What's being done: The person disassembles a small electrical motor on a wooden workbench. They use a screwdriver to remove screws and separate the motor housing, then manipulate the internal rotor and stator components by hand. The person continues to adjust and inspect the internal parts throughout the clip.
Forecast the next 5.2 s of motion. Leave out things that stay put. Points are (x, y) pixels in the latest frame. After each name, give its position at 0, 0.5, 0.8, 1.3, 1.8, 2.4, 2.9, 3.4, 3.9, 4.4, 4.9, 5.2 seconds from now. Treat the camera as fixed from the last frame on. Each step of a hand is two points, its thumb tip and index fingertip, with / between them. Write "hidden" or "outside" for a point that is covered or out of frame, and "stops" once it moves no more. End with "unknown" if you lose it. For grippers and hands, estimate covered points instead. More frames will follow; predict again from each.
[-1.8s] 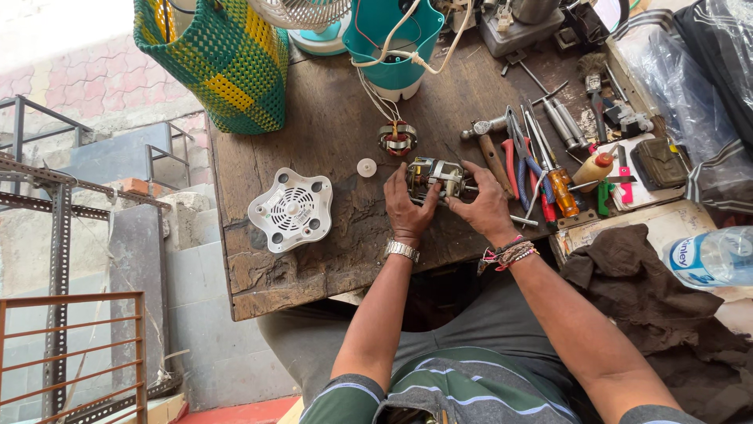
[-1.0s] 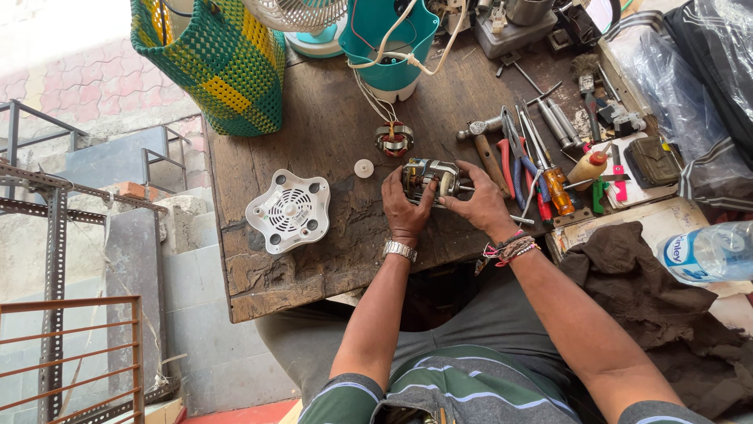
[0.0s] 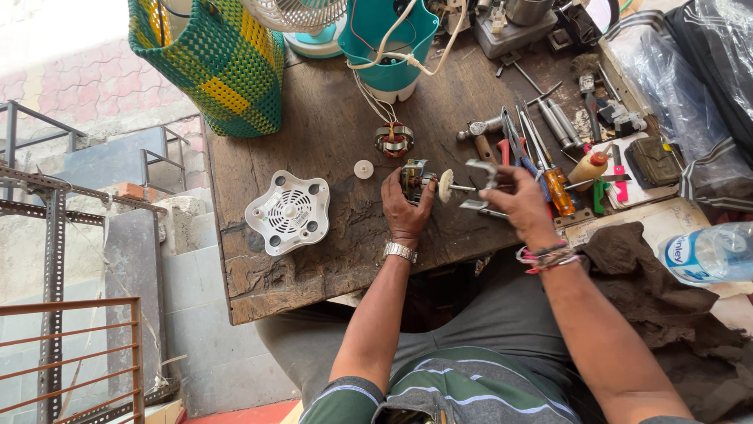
grey cast metal motor end bracket: (487, 186) (520, 137) (516, 142) (478, 141) (466, 145) stops
right hand: (483, 194)/(492, 171) (519, 160)/(536, 130) (513, 165)/(533, 130) (479, 158)/(498, 124) (470, 165)/(489, 125) (493, 190)/(492, 191) (493, 192)/(495, 182) (495, 194)/(504, 188) (484, 186)/(484, 180) (473, 198)/(476, 187) stops

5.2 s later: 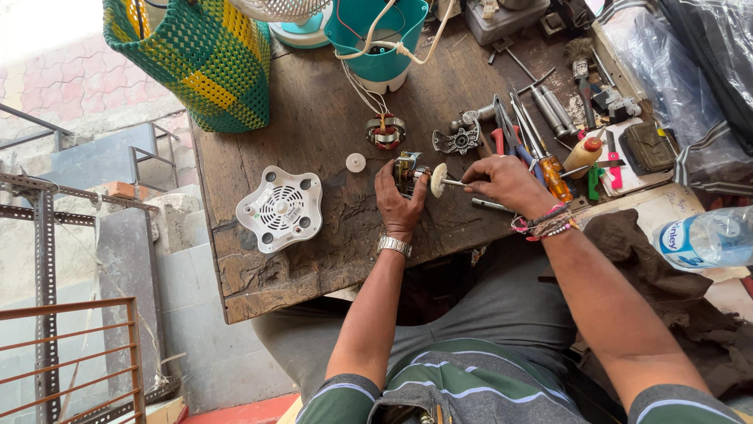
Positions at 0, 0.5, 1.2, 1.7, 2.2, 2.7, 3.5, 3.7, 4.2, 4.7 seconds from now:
right hand: (466, 191)/(466, 180) (454, 185)/(465, 176) (444, 185)/(452, 177) (447, 182)/(448, 172) (465, 134)/(458, 131) (467, 133)/(458, 132) (467, 142)/(469, 130) (467, 138)/(471, 131) (471, 187)/(471, 179) (470, 186)/(473, 177)

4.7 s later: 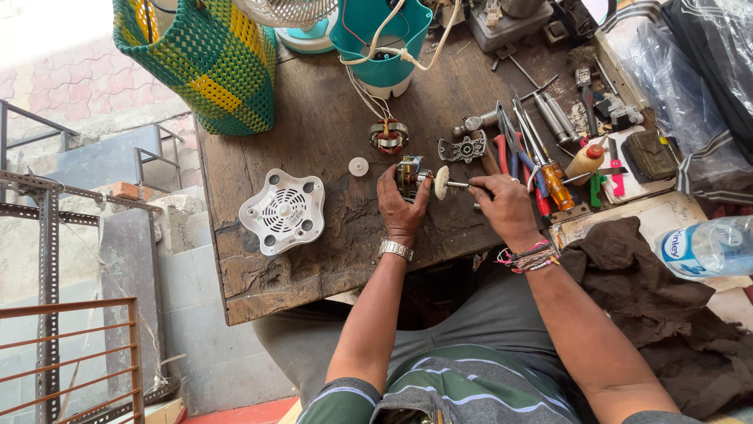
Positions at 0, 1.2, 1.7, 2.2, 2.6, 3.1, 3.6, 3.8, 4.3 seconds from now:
motor rotor with cream fan and shaft: (435, 181) (435, 182) (438, 191) (445, 196) (444, 201) (440, 205) (443, 207) (443, 208) (441, 214)
motor bracket with yellow brush holder plate: (408, 173) (409, 174) (418, 178) (426, 184) stops
left hand: (426, 181)/(395, 165) (428, 181)/(396, 165) (433, 191)/(404, 164) (438, 200)/(412, 170) (438, 205)/(415, 172) (435, 194)/(415, 177) (434, 193)/(424, 183) stops
right hand: (471, 190)/(473, 181) (440, 208)/(452, 158) (443, 212)/(454, 176) (448, 221)/(461, 180) (444, 225)/(451, 194) (449, 195)/(455, 181) (435, 183)/(437, 175) stops

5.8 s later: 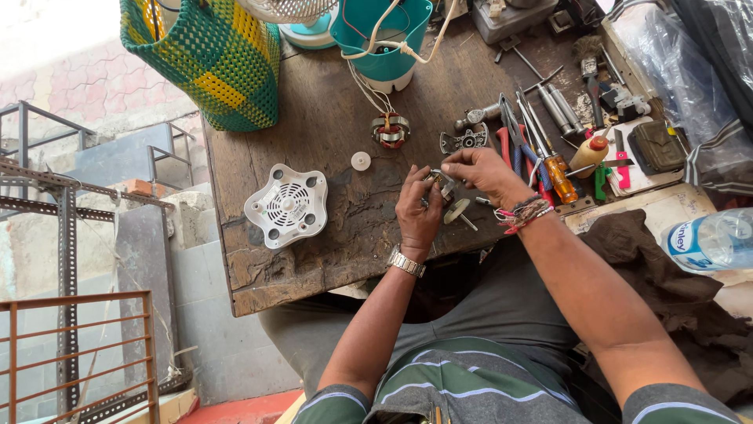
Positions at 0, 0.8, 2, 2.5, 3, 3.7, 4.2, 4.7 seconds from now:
left hand: (437, 185)/(433, 183) (435, 188)/(433, 185) (435, 188)/(424, 188) (432, 199)/(424, 200) (424, 190)/(416, 192) stops
right hand: (445, 168)/(446, 167) (441, 175)/(439, 171) (437, 178)/(441, 171) (439, 176)/(443, 168) (440, 176)/(442, 169) (438, 183)/(435, 173) (482, 157)/(480, 152) (473, 165)/(477, 148)

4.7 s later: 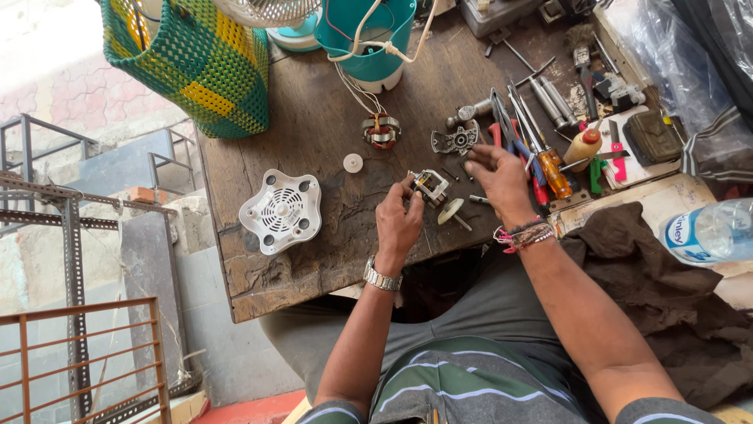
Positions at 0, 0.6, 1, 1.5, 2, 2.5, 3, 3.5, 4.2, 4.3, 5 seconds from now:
small brass brush holder piece: (411, 174) (391, 176) hidden hidden hidden hidden hidden (364, 197) stops
left hand: (416, 194)/(411, 200) (392, 185)/(394, 188) (394, 193)/(393, 179) (402, 188)/(406, 162) (424, 181)/(421, 157) (426, 176)/(425, 168) (421, 173)/(420, 170) (423, 178)/(421, 172) (422, 162)/(426, 152) (421, 147)/(423, 141) (438, 170)/(428, 159)
right hand: (468, 164)/(472, 146) (440, 223)/(453, 174) (442, 219)/(459, 170) (450, 202)/(448, 183) (450, 190)/(456, 171) (440, 175)/(437, 167) (472, 154)/(469, 148) (431, 185)/(429, 172) (430, 197)/(435, 179) (432, 199)/(434, 182) (443, 196)/(435, 179)

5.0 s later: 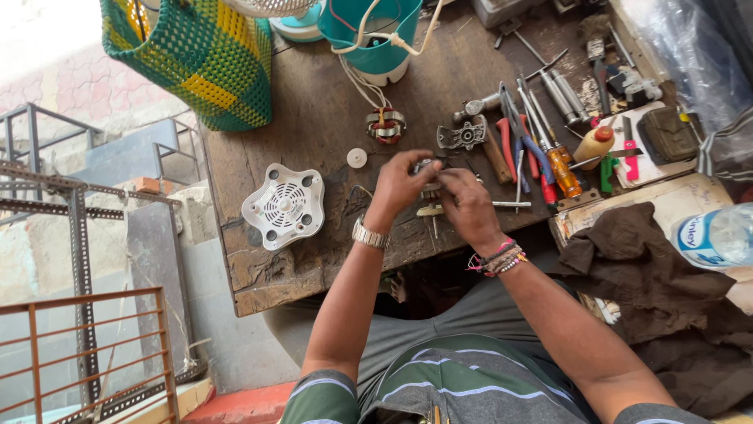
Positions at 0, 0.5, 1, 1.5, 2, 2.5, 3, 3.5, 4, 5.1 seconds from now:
motor rotor with cream fan and shaft: (431, 200) (420, 201) (433, 190) (443, 192) (444, 194) (452, 195) (452, 195) (448, 193) (449, 199) (443, 201)
motor bracket with yellow brush holder plate: (426, 171) (406, 183) (416, 166) (433, 161) (391, 132) (392, 169) (393, 169) (389, 177) stops
left hand: (438, 165)/(428, 154) (384, 182)/(391, 177) (402, 179)/(398, 164) (424, 177)/(419, 155) (371, 152)/(372, 140) (370, 174)/(394, 172) (383, 171)/(368, 165) (457, 203)/(434, 145) (451, 208)/(435, 153) (460, 207)/(434, 160)
right hand: (442, 192)/(435, 175) (416, 232)/(444, 187) (424, 218)/(446, 180) (437, 214)/(443, 178) (443, 222)/(443, 182) (451, 223)/(452, 184) (452, 221)/(452, 185) (449, 219)/(449, 189) (477, 206)/(448, 216) (483, 245)/(471, 241)

